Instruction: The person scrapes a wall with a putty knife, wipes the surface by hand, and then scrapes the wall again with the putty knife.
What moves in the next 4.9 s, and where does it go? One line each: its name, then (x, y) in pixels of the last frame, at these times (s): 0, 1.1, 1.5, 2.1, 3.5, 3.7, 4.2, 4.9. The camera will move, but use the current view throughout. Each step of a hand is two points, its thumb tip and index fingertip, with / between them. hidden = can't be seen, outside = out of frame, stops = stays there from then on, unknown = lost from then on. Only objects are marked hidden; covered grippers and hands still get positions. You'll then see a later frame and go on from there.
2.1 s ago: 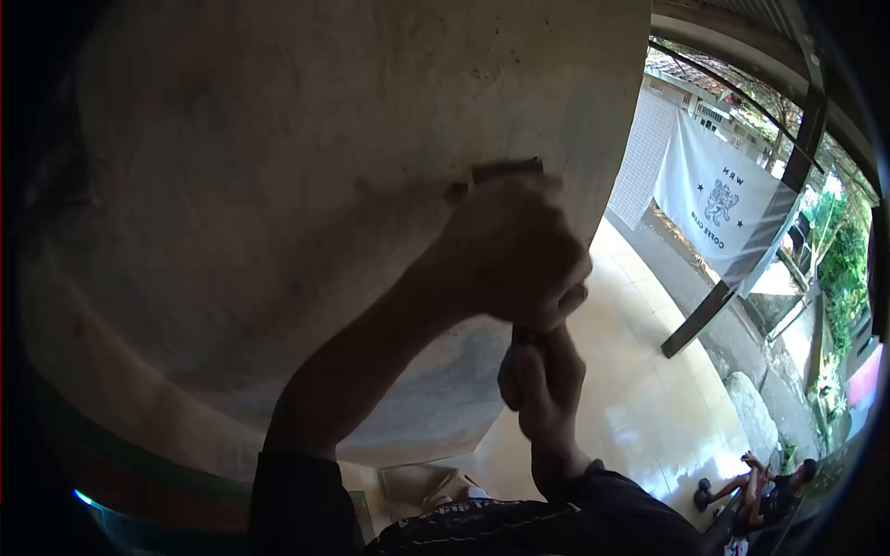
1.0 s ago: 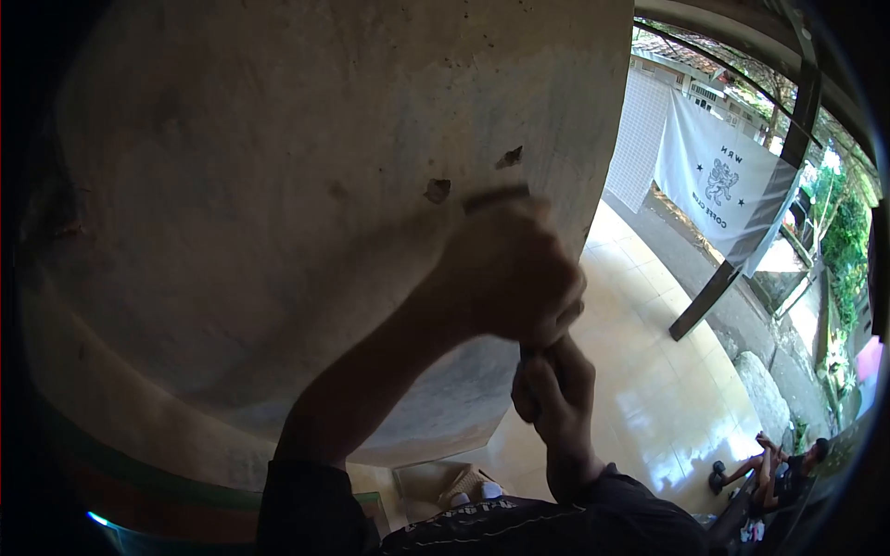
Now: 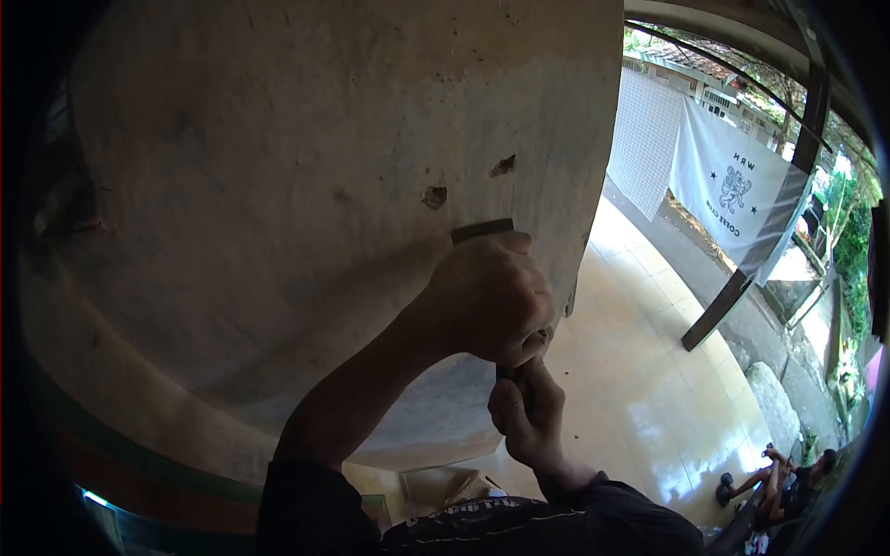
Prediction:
putty knife with black and orange handle: (501, 314) (509, 279) (512, 240) (509, 276) (513, 237) (510, 264) (518, 283) (564, 391)
left hand: (541, 318)/(522, 313) (537, 281)/(521, 284) (541, 260)/(525, 261) (544, 280)/(525, 285) (552, 248)/(529, 247) (542, 264)/(526, 267) (545, 297)/(532, 294) (514, 446)/(517, 439)
right hand: (501, 381)/(501, 339) (524, 355)/(514, 307) (524, 316)/(513, 273) (518, 348)/(508, 308) (523, 328)/(513, 283) (526, 343)/(514, 299) (530, 364)/(523, 317) (550, 421)/(539, 406)

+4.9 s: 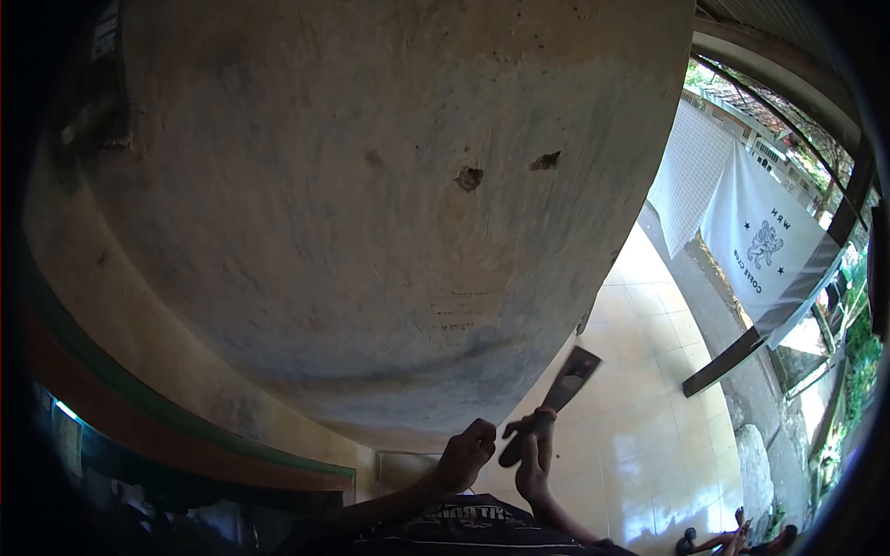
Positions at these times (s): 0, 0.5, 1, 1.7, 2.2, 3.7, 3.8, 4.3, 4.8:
putty knife with black and orange handle: (551, 406) (471, 388) (382, 322) (305, 195) (292, 163) (222, 210) (226, 203) (333, 187) (284, 223)
left hand: (488, 449)/(493, 443) (449, 445)/(453, 418) (355, 407)/(363, 353) (206, 252)/(205, 230) (171, 168)/(173, 158) (70, 221)/(89, 196) (110, 196)/(125, 175) (218, 174)/(222, 181) (175, 235)/(184, 220)
right hand: (529, 432)/(523, 416) (457, 434)/(449, 413) (327, 336)/(360, 316) (194, 162)/(243, 91) (228, 125)/(293, 160) (144, 175)/(219, 186) (191, 146)/(265, 161) (286, 120)/(336, 169) (239, 163)/(313, 189)

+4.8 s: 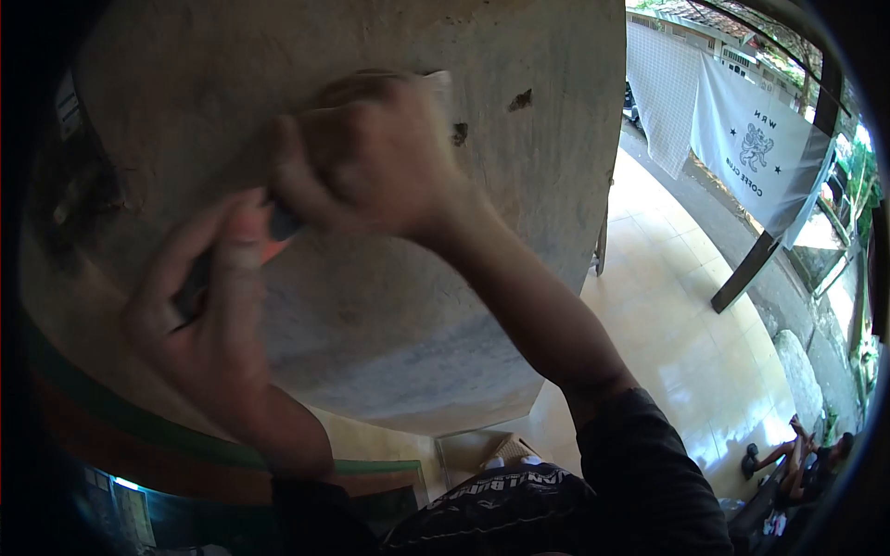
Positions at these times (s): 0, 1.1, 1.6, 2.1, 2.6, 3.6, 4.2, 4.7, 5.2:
putty knife with black and orange handle: (317, 189) (286, 207) (250, 249) (301, 234) (314, 203) (376, 219) (388, 201) (439, 319) (548, 342)
left hand: (242, 206)/(242, 201) (223, 227)/(213, 212) (166, 277)/(174, 271) (236, 263)/(233, 246) (234, 226)/(235, 228) (340, 288)/(346, 268) (361, 255)/(371, 238) (434, 385)/(442, 379) (462, 389)/(485, 381)
right hand: (275, 157)/(329, 168) (251, 165)/(304, 174) (207, 214)/(271, 208) (272, 169)/(323, 175) (267, 213)/(311, 200) (350, 219)/(365, 211) (344, 200)/(370, 195) (446, 346)/(466, 310) (545, 365)/(529, 365)

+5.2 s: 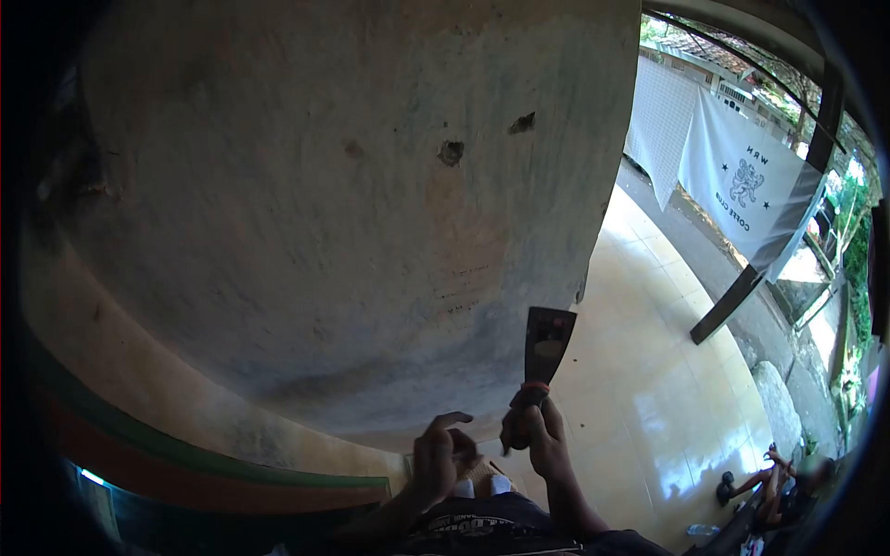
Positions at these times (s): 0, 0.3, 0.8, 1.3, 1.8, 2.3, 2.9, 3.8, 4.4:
putty knife with black and orange handle: (537, 381) (543, 380) (524, 362) (533, 373) (542, 292) (541, 245) (534, 255) (530, 213) (519, 234)
small piece of brown sandpaper: (467, 456) (443, 403) (441, 314) (437, 363) hidden hidden hidden hidden (584, 254)
left hand: (441, 428)/(466, 418) (472, 398)/(460, 370) (426, 264)/(456, 266) (418, 331)/(422, 338) (617, 406)/(602, 358) (562, 246)/(551, 233) (569, 273)/(556, 254) (565, 223)/(549, 207) (550, 251)/(543, 232)
right hand: (533, 405)/(514, 404) (545, 425)/(532, 390) (539, 414)/(514, 376) (550, 414)/(524, 398) (558, 337)/(542, 304) (563, 295)/(533, 274) (556, 315)/(528, 307) (548, 274)/(521, 264) (536, 298)/(516, 306)

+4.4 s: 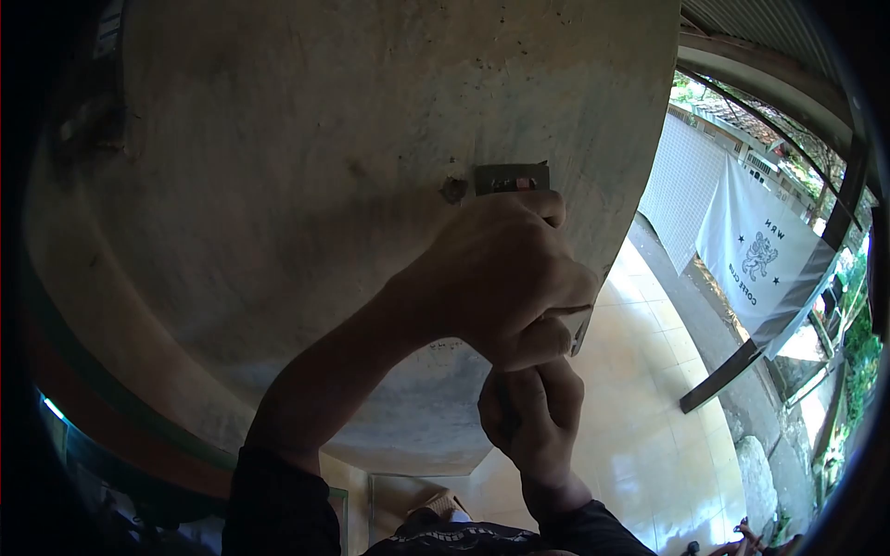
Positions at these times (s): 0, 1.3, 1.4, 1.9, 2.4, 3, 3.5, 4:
putty knife with black and orange handle: (517, 292) (588, 263) (578, 283) (615, 245) (590, 291) (601, 264) (585, 286) (597, 272)
small piece of brown sandpaper: (580, 324) (638, 297) (642, 295) hidden hidden (679, 257) (654, 284) hidden
left hand: (545, 316)/(543, 294) (623, 268)/(609, 256) (614, 296)/(600, 282) (646, 239)/(632, 224) (619, 280)/(606, 267) (631, 261)/(621, 251) (622, 278)/(604, 266) (628, 270)/(620, 255)
right hand: (523, 360)/(500, 364) (601, 328)/(580, 349) (590, 341)/(567, 357) (630, 291)/(606, 305) (601, 338)/(575, 344) (623, 309)/(593, 318) (591, 332)/(566, 337) (605, 322)/(586, 280)

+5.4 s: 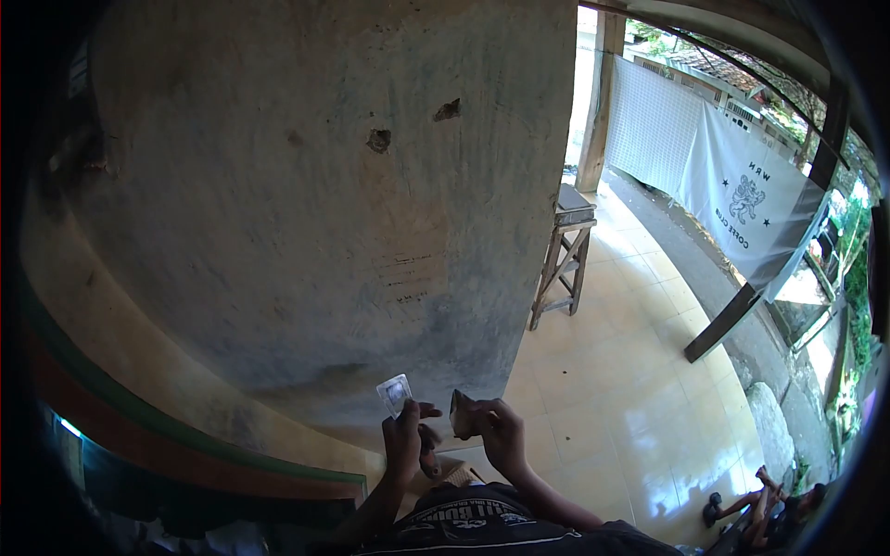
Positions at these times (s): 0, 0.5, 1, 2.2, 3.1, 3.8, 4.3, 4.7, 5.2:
putty knife with black and orange handle: (410, 423) (415, 429) (410, 413) (362, 431) (350, 445) (346, 441) (342, 440) (381, 479) hidden
small piece of brown sandpaper: (463, 414) (453, 433) hidden hidden hidden hidden hidden hidden hidden
left hand: (414, 404)/(430, 410) (435, 422)/(432, 435) (426, 409)/(432, 416) (374, 420)/(369, 432) (361, 433)/(357, 444) (357, 429)/(353, 440) (350, 428)/(346, 441) (394, 476)/(391, 483) unknown
right hand: (476, 417)/(473, 411) (463, 427)/(463, 422) (422, 464)/(429, 409) (490, 65)/outside (515, 54)/outside (477, 180)/(478, 110) (511, 75)/outside (520, 69)/outside (459, 95)/(441, 15)

